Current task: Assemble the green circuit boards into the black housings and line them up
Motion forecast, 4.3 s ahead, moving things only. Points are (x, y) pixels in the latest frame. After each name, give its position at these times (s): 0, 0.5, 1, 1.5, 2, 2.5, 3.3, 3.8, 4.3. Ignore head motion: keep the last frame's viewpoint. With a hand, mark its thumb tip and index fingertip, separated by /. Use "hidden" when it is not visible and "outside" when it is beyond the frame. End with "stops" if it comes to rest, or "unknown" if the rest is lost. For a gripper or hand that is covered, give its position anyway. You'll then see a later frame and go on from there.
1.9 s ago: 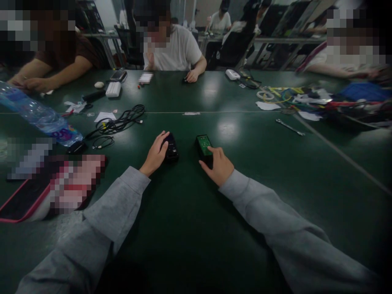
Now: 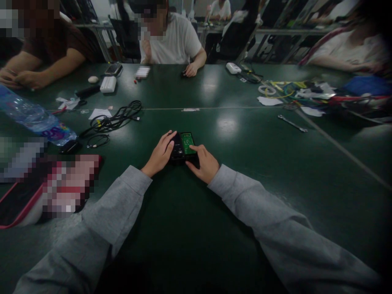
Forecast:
right hand: (187, 161)/(190, 147) (187, 162)/(190, 148) (187, 163)/(189, 149) (187, 162)/(190, 148) (187, 163)/(190, 148) (187, 162)/(190, 149) (186, 163)/(186, 147) (184, 163)/(187, 147) (197, 157)/(194, 143)

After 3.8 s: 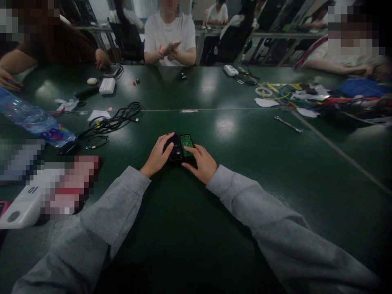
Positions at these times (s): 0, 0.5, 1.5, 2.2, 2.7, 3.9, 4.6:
black housing with green circuit board: (187, 147) (192, 144) (194, 144) (192, 145) (193, 145) (196, 143) (197, 141)
left hand: (173, 143)/(175, 134) (172, 143)/(174, 134) (172, 143)/(174, 134) (172, 143)/(173, 134) (172, 143)/(173, 134) (174, 147)/(169, 133) (183, 160)/(175, 140)
right hand: (182, 164)/(185, 148) (195, 157)/(192, 144) (195, 151)/(201, 139) (194, 151)/(196, 140) (196, 153)/(195, 142) (196, 153)/(198, 139) (194, 150)/(197, 137)

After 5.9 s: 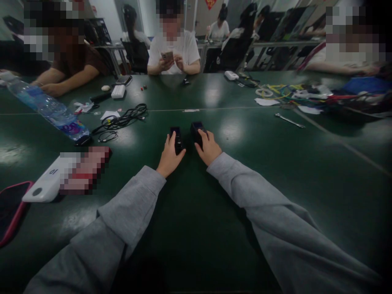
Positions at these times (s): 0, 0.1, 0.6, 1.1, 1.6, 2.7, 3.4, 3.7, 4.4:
black plastic housing: (176, 140) (176, 140) (176, 140) (158, 130) (156, 136) stops
black housing with green circuit board: (198, 134) (198, 134) (198, 135) (199, 134) (203, 133) (188, 135) stops
left hand: (184, 150)/(175, 131) (184, 150)/(175, 131) (184, 150)/(175, 131) (171, 142)/(158, 122) (162, 144)/(154, 129) (176, 148)/(176, 139) stops
right hand: (196, 144)/(198, 131) (196, 144)/(199, 131) (196, 144)/(198, 131) (197, 144)/(198, 131) (201, 143)/(204, 130) (185, 147)/(188, 132) stops

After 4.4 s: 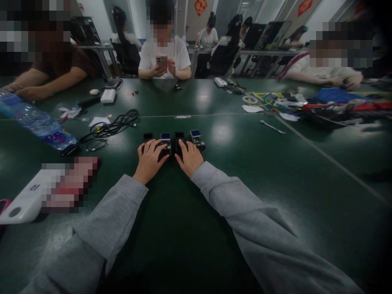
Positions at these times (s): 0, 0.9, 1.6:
right hand: (177, 154)/(180, 140) (197, 152)/(198, 142) (194, 152)/(199, 144)

